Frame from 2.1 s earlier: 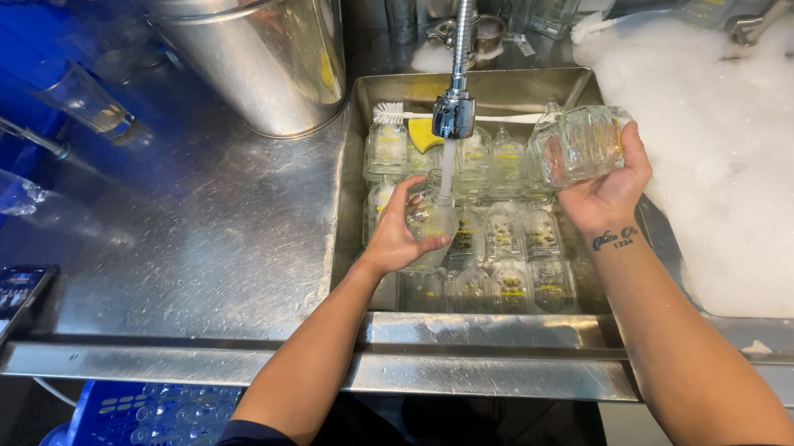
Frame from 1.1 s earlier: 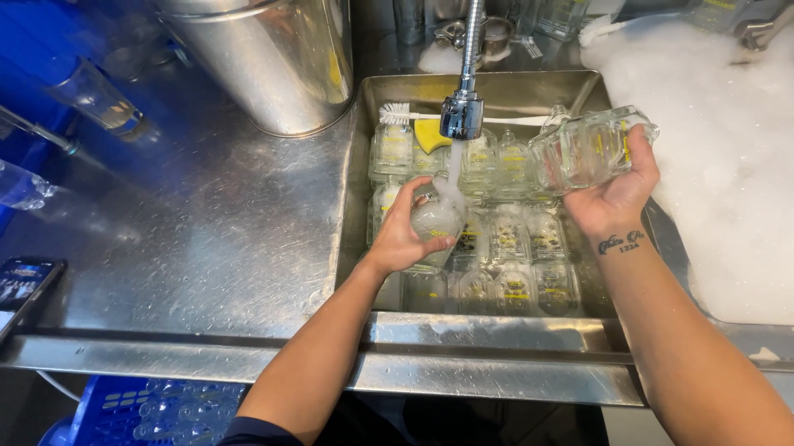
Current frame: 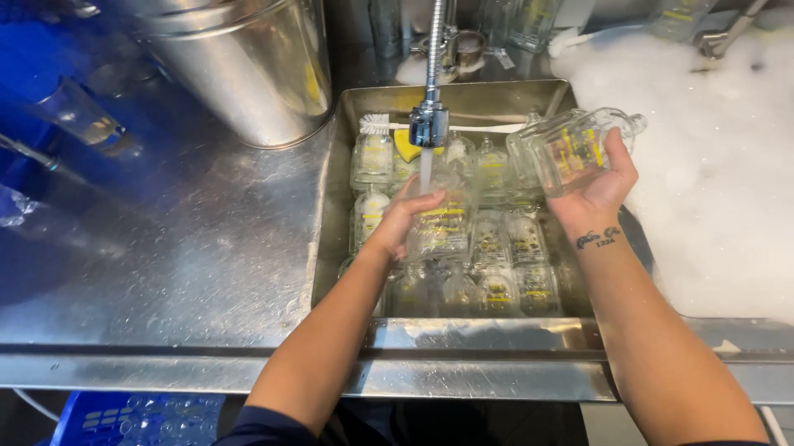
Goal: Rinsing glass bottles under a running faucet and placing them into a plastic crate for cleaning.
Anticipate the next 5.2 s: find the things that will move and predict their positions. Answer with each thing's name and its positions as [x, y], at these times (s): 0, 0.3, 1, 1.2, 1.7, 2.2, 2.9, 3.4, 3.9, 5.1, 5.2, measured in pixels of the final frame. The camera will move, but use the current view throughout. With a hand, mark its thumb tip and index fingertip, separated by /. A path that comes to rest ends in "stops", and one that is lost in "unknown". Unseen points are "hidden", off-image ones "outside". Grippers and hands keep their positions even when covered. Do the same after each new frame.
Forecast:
pair of clear glass bottles with yellow print: [440, 221] [421, 238] [357, 191] [362, 188] [366, 184] [366, 181] [368, 177] [371, 179] [376, 176] [342, 174] [337, 189]
pair of clear glass bottles with yellow print: [571, 150] [537, 166] [428, 234] [429, 234] [434, 237] [433, 238] [436, 244] [439, 249] stops
left hand: [456, 187]/[421, 169] [453, 242]/[449, 198] [339, 220]/[403, 199] [345, 210]/[408, 198] [359, 200]/[417, 200] [363, 199]/[414, 201] [366, 198]/[417, 203] [369, 200]/[417, 203] [358, 209]/[417, 200] [375, 223]/[392, 209] [377, 226]/[389, 215]
right hand: [611, 128]/[580, 128] [550, 146]/[540, 148] [428, 272]/[426, 206] [429, 270]/[428, 207] [425, 269]/[430, 205] [427, 269]/[433, 205] [428, 274]/[431, 208] [426, 274]/[422, 213] stops

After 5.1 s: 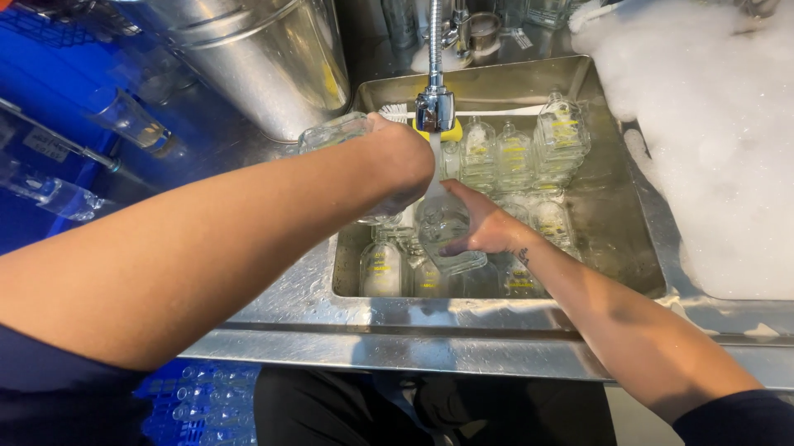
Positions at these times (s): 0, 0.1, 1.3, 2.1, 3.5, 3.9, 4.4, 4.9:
pair of clear glass bottles with yellow print: [354, 155] [350, 169] [183, 194] [156, 181] stops
pair of clear glass bottles with yellow print: [449, 230] [450, 229] [446, 216] [443, 206] [445, 202] [450, 187] [432, 189] [426, 181]
left hand: [387, 201]/[405, 188] [389, 203]/[402, 194] [214, 192]/[133, 171] [460, 245]/[438, 174] [465, 207]/[437, 172] [459, 162]/[427, 170] [433, 150]/[417, 166] [414, 161]/[416, 159]
right hand: [442, 254]/[437, 190] [446, 252]/[440, 189] [438, 231]/[448, 176] [429, 228]/[442, 181] [440, 186]/[461, 163] [480, 143]/[477, 139] [488, 207]/[490, 201] [507, 236]/[498, 226]

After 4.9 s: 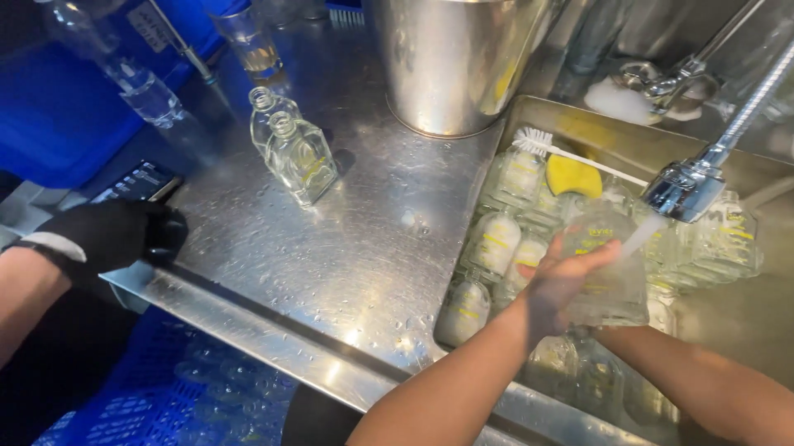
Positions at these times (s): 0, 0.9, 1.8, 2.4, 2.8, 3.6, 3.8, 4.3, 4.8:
pair of clear glass bottles with yellow print: [603, 266] [516, 270] [603, 269] [609, 271] [617, 273] [612, 270] [608, 275] [580, 287] [562, 327]
pair of clear glass bottles with yellow print: hidden [661, 271] [587, 310] [594, 313] [589, 320] [599, 341] [596, 336] [590, 319] [597, 317]
left hand: [617, 245]/[584, 227] [557, 335]/[614, 273] [598, 331]/[685, 298] [614, 324]/[694, 298] [622, 325]/[699, 301] [621, 317]/[685, 293] [642, 323]/[677, 290] [625, 357]/[616, 282] [603, 392]/[590, 317]
right hand: [584, 316]/[573, 299] [660, 288]/[662, 256] [571, 350]/[602, 267] [580, 358]/[610, 273] [576, 361]/[603, 277] [577, 373]/[607, 296] [577, 369]/[608, 293] [576, 354]/[607, 279] [583, 342]/[621, 285]

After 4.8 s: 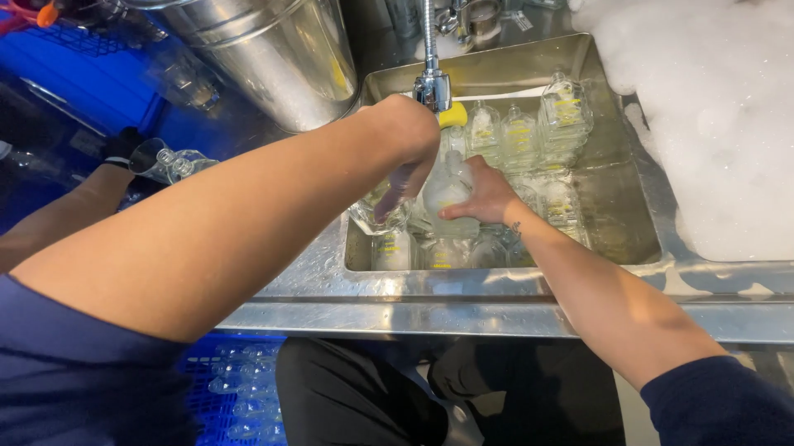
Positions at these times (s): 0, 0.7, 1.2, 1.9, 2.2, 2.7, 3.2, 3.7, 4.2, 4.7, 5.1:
pair of clear glass bottles with yellow print: [382, 204] [368, 207] [266, 187] [226, 205] [218, 196] [232, 166] stops
pair of clear glass bottles with yellow print: [449, 198] [452, 194] [448, 200] [446, 198] [444, 199] [450, 194] [446, 184] [441, 177] stops
left hand: [376, 220]/[396, 191] [373, 232]/[406, 187] [298, 193]/[221, 168] [263, 205]/[185, 190] [257, 213]/[162, 189] [247, 184]/[188, 152] [448, 221]/[414, 160] [461, 196]/[435, 161] [456, 197]/[434, 156] [454, 198]/[427, 153] [456, 201]/[428, 152]
right hand: [438, 218]/[464, 170] [442, 220]/[465, 174] [437, 220]/[459, 166] [438, 221]/[457, 168] [436, 224]/[454, 170] [439, 217]/[460, 164] [437, 200]/[457, 155] [434, 173]/[448, 141] [581, 105]/[592, 128] [576, 103]/[586, 134] [586, 100]/[582, 120]

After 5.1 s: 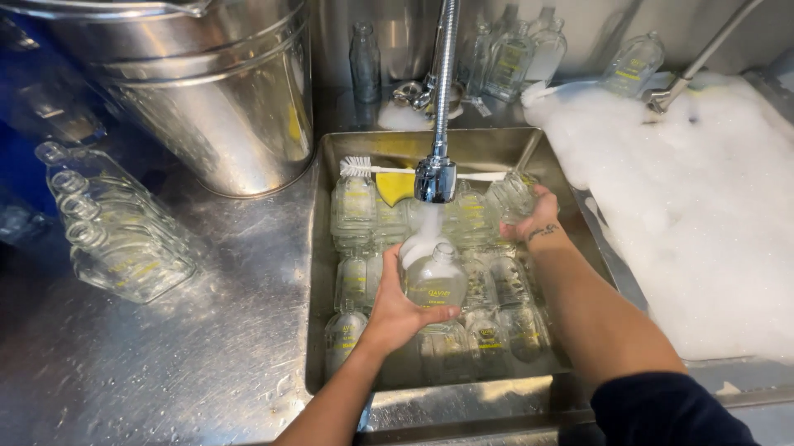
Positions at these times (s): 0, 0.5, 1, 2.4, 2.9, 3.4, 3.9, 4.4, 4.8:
pair of clear glass bottles with yellow print: [433, 275] [441, 302] [426, 303] stops
pair of clear glass bottles with yellow print: [514, 202] [562, 201] [561, 189] [552, 196] [554, 197] [559, 200] [561, 200] [552, 196] [550, 202]
left hand: [462, 312]/[417, 245] [470, 338]/[426, 261] [461, 341]/[410, 264] [457, 347]/[414, 270] [459, 345]/[415, 268] [456, 342]/[414, 266] stops
right hand: [537, 190]/[529, 205] [595, 210]/[557, 228] [567, 208]/[538, 212] [555, 207]/[540, 207] [553, 206]/[538, 209] [555, 205]/[545, 209] [569, 203]/[543, 210] [560, 209]/[538, 204] [547, 205]/[527, 196]

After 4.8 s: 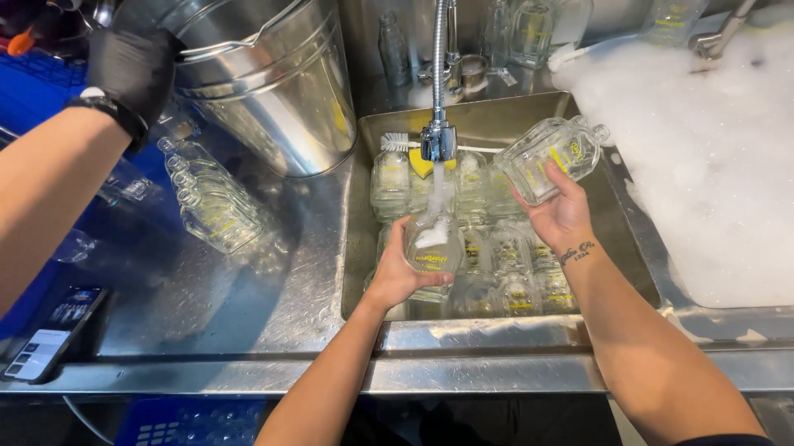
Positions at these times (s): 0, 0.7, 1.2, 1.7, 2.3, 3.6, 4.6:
pair of clear glass bottles with yellow print: [433, 248] [434, 247] [430, 238] stops
pair of clear glass bottles with yellow print: [551, 159] [556, 160] [541, 169] [544, 172] [536, 173] [532, 172] [527, 179]
left hand: [456, 279]/[422, 218] [458, 275]/[421, 218] [454, 261]/[415, 209] [452, 258]/[413, 208] [452, 255]/[412, 206] [449, 256]/[411, 209] [450, 265]/[414, 206]

